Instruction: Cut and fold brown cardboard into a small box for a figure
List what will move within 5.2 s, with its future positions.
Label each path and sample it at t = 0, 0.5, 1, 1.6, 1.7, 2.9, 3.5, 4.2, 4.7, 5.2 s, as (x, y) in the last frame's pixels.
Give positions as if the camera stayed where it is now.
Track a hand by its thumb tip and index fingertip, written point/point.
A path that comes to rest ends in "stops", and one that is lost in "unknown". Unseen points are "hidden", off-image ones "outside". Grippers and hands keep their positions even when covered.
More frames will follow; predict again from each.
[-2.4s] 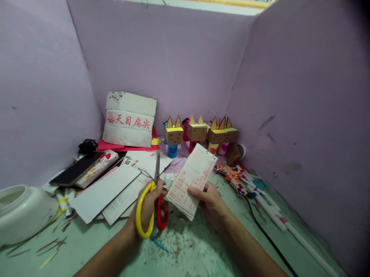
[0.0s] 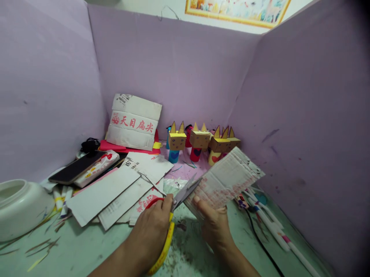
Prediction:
scissors with red and yellow handles: (171, 212) (170, 211) (171, 212) (169, 212) (167, 211) (169, 215) (173, 214) (176, 210) (166, 203) (128, 188)
folded brown cardboard piece with white printed side: (224, 183) (219, 185) (219, 185) (214, 188) (210, 188) (206, 199) (205, 202) (200, 205) (192, 209) (187, 221)
thin brown cardboard strip: hidden hidden hidden hidden hidden hidden hidden hidden (175, 202) (161, 183)
left hand: (159, 218)/(172, 198) (160, 215)/(171, 197) (163, 216)/(174, 198) (160, 217)/(172, 202) (159, 218)/(171, 202) (173, 213)/(176, 203) (175, 211)/(175, 211) (179, 205)/(177, 207) (174, 198)/(174, 201) (125, 187)/(123, 187)
right hand: (195, 196)/(196, 185) (190, 198)/(191, 190) (189, 200)/(190, 192) (183, 203)/(184, 197) (184, 202)/(185, 193) (198, 194)/(195, 190) (196, 196)/(194, 194) (191, 199)/(189, 199) (189, 195)/(187, 188) (186, 212)/(179, 199)

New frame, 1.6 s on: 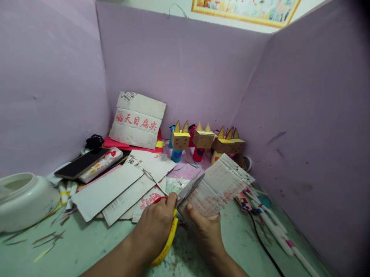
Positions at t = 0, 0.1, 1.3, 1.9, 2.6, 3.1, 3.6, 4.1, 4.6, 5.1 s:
scissors with red and yellow handles: (175, 210) (173, 209) (175, 213) (179, 212) (183, 209) (172, 201) (132, 185) (132, 189) stops
folded brown cardboard piece with white printed side: (217, 189) (214, 188) (209, 200) (208, 202) (204, 205) (195, 209) (190, 220) (190, 207) (204, 176) (183, 196)
thin brown cardboard strip: hidden hidden hidden hidden hidden (180, 201) (166, 181) (166, 181) (166, 181) (150, 176)
left hand: (163, 215)/(175, 201) (162, 216)/(174, 201) (176, 211)/(178, 202) (177, 209)/(177, 210) (182, 204)/(180, 206) (177, 197)/(176, 200) (129, 184)/(126, 184) (189, 214)/(182, 219) (167, 186)/(169, 191) (168, 197)/(175, 192)
right hand: (186, 202)/(187, 197) (187, 202)/(188, 192) (201, 193)/(198, 190) (200, 196)/(197, 194) (194, 199)/(192, 198) (192, 195)/(190, 188) (189, 212)/(182, 198) (189, 200)/(186, 191) (206, 191)/(203, 185) (189, 206)/(185, 201)

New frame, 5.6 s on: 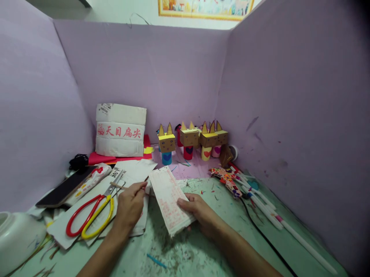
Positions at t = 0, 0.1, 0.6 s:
left hand: (147, 188)/(153, 183) (152, 189)/(159, 194) (174, 203)/(174, 208)
right hand: (174, 201)/(173, 208) (176, 201)/(169, 207) (171, 207)/(180, 219)

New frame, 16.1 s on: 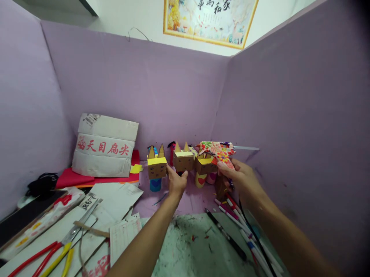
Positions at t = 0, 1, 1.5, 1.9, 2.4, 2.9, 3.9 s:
colorful patterned hot glue gun: (219, 152) (203, 159) (202, 158) (204, 158) (207, 158) (208, 157) (198, 157)
left hand: (185, 171)/(167, 160) (187, 169)/(176, 156) stops
right hand: (217, 163)/(220, 168) (202, 162)/(202, 168) (202, 161)/(204, 169) unknown

